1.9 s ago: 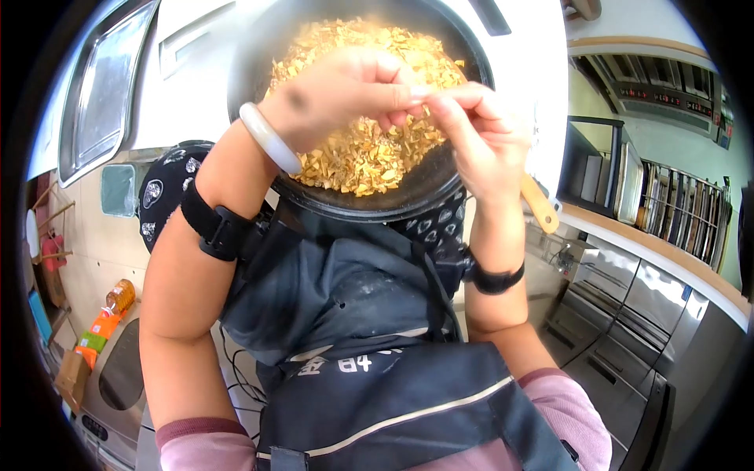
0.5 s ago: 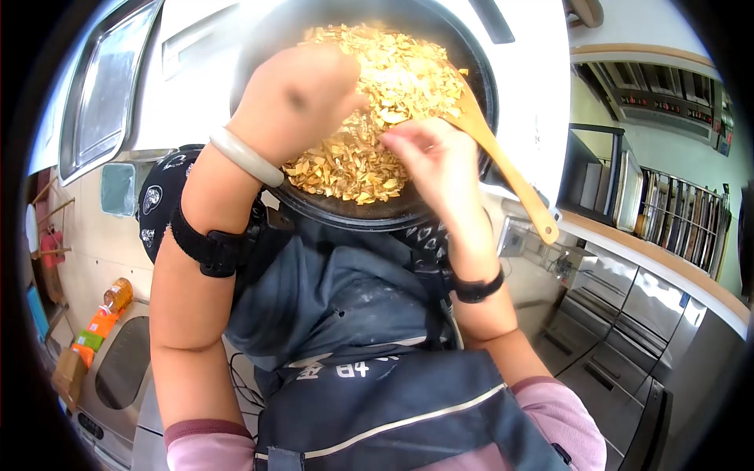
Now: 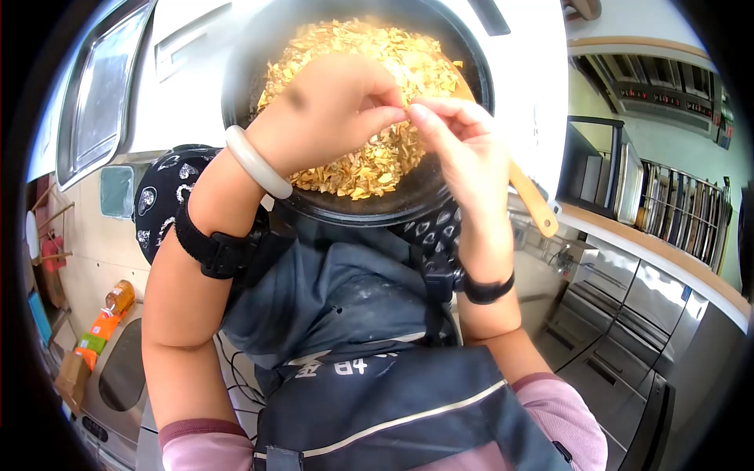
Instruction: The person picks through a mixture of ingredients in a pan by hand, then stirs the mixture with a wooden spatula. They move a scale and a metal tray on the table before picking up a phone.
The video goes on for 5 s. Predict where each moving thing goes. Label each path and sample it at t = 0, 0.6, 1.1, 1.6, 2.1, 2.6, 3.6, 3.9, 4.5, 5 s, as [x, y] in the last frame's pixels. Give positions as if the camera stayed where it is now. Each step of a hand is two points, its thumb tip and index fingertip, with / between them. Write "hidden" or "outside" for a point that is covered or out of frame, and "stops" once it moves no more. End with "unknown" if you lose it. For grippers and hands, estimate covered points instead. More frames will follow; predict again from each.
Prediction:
small yellow food slice: [408, 111] [407, 106] [419, 167] [411, 121] [409, 163] hidden hidden hidden hidden hidden
left hand: [397, 115]/[392, 106] [401, 106]/[391, 105] [402, 171]/[394, 160] [390, 121]/[383, 114] [394, 158]/[392, 149] [275, 68]/[293, 57] [318, 79]/[338, 53] [340, 65]/[356, 50] [373, 104]/[377, 90] [392, 105]/[399, 93]
right hand: [415, 107]/[418, 96] [416, 117]/[415, 94] [423, 150]/[421, 165] [421, 122]/[412, 122] [414, 165]/[426, 163] [412, 97]/[432, 73] [383, 119]/[385, 118] [378, 119]/[377, 102] [392, 118]/[396, 111] [412, 104]/[417, 98]

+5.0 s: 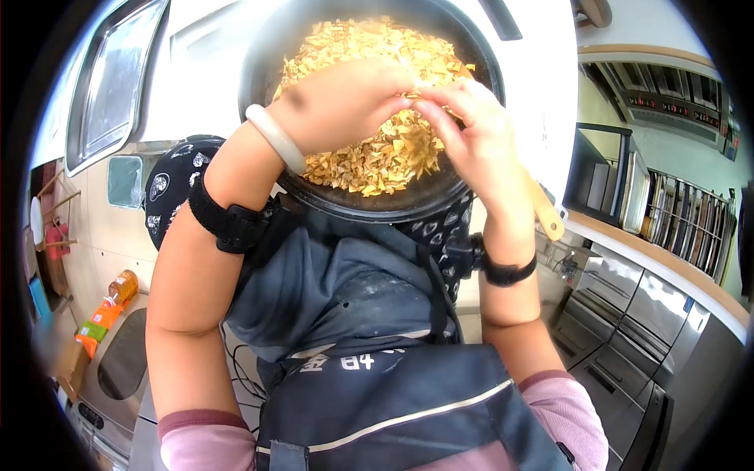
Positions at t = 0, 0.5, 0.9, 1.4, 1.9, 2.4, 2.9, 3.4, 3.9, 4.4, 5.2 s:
left hand: [406, 104]/[413, 93] [387, 75]/[387, 65] [370, 77]/[379, 57] [420, 114]/[404, 111] [413, 114]/[407, 111] [323, 26]/[331, 14] [329, 17]/[328, 11] [370, 67]/[369, 56] [386, 110]/[399, 89] [412, 118]/[414, 103] [420, 90]/[417, 102]
right hand: [425, 104]/[430, 98] [408, 109]/[411, 96] [393, 130]/[399, 121] [426, 93]/[419, 82] [427, 111]/[427, 107] [383, 82]/[387, 58] [338, 149]/[322, 135] [422, 124]/[415, 75] [445, 111]/[449, 86] [424, 124]/[423, 104] [447, 110]/[450, 112]

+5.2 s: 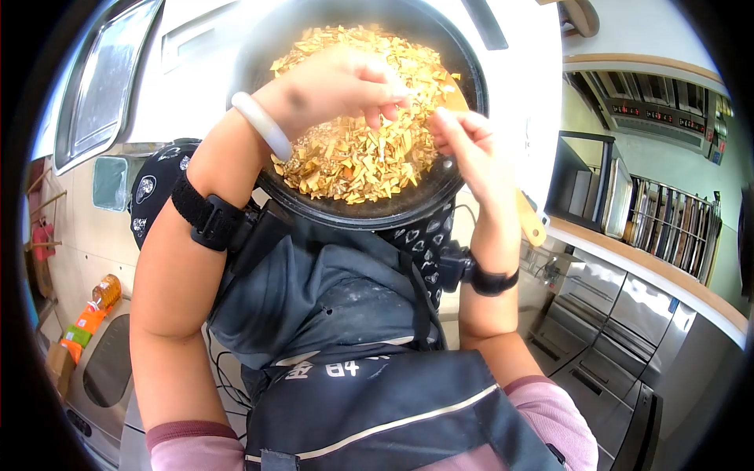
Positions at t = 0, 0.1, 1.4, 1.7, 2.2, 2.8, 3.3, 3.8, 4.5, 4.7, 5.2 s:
small yellow food slice: hidden hidden [419, 120] [429, 113] [435, 114] [434, 108] [416, 134] [415, 149] [421, 115] [422, 110] [432, 114]
left hand: [408, 98]/[405, 110] [395, 93]/[403, 92] [408, 120]/[404, 128] [425, 115]/[415, 131] [428, 112]/[419, 132] [420, 109]/[397, 120] [409, 131]/[394, 125] [407, 142]/[401, 137] [405, 73]/[392, 89] [411, 88]/[401, 113] [421, 116]/[410, 109]
right hand: [434, 118]/[436, 120] [422, 152]/[436, 146] [420, 127]/[417, 107] [431, 119]/[431, 99] [449, 111]/[437, 111] [437, 109]/[428, 88] [418, 141]/[425, 132] [418, 141]/[419, 161] [429, 111]/[415, 119] [427, 117]/[426, 96] [439, 109]/[432, 136]

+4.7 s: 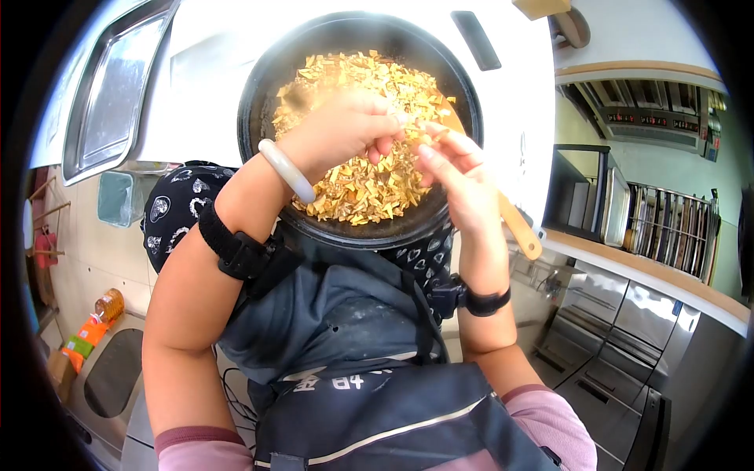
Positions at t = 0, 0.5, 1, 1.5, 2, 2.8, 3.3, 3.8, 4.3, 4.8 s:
small yellow food slice: hidden hidden hidden hidden hidden hidden hidden hidden [412, 150] [419, 169]
left hand: [408, 116]/[400, 139] [417, 142]/[408, 136] [420, 138]/[419, 130] [415, 126]/[400, 137] [423, 139]/[419, 129] [413, 147]/[431, 133] [414, 126]/[390, 139] [368, 108]/[379, 87] [405, 142]/[396, 141] [423, 159]/[412, 177]
right hand: [424, 143]/[422, 122] [434, 134]/[428, 160] [437, 136]/[440, 172] [412, 144]/[418, 147] [431, 129]/[451, 167] [438, 126]/[459, 155] [430, 136]/[431, 140] [433, 127]/[410, 128] [409, 155]/[409, 141] [419, 173]/[427, 172]

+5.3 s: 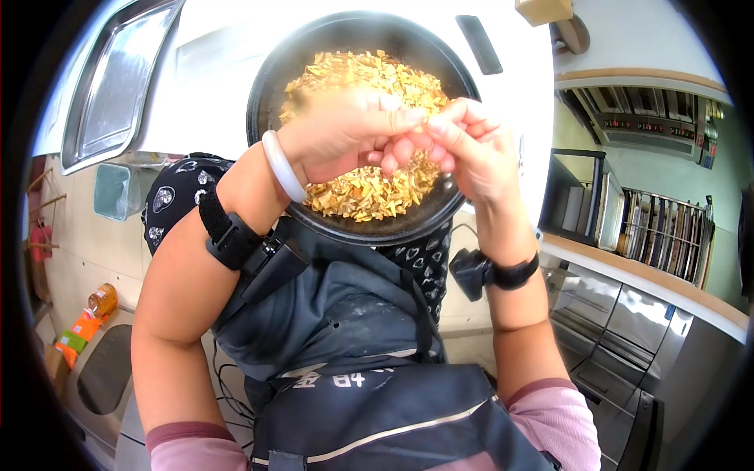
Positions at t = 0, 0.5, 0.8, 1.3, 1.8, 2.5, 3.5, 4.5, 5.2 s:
small yellow food slice: [424, 122] [420, 106] [426, 104] hidden hidden hidden hidden hidden hidden
small yellow food slice: hidden hidden hidden hidden hidden [395, 127] [423, 142] [407, 126] [406, 136]
left hand: [424, 108]/[422, 143] [408, 83]/[435, 118] [404, 86]/[426, 109] [335, 79]/[329, 70] [330, 85]/[309, 85] [400, 135]/[388, 143] [421, 127]/[410, 152] [404, 127]/[391, 135] [407, 130]/[388, 146]
right hand: [437, 118]/[432, 125] [442, 91]/[442, 103] [444, 91]/[439, 106] [410, 69]/[397, 52] [383, 75]/[380, 68] [403, 140]/[400, 114] [433, 144]/[421, 166] [408, 134]/[403, 118] [410, 141]/[414, 133]

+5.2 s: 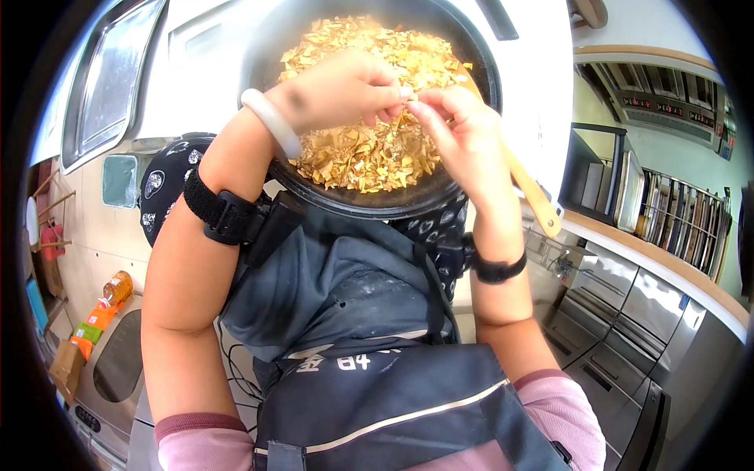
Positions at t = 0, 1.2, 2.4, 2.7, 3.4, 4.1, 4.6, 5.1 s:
small yellow food slice: [411, 99] [443, 46] hidden hidden hidden hidden hidden hidden
left hand: [412, 92]/[391, 110] [437, 50]/[431, 58] [374, 65]/[377, 46] [417, 113]/[420, 96] [420, 113]/[409, 116] [348, 84]/[339, 76] [347, 79]/[342, 70] [403, 97]/[392, 96]
right hand: [416, 105]/[420, 95] [455, 41]/[433, 59] [431, 128]/[441, 118] [437, 111]/[433, 106] [435, 120]/[436, 113] [436, 122]/[440, 102] [421, 101]/[419, 88] [415, 105]/[412, 86]

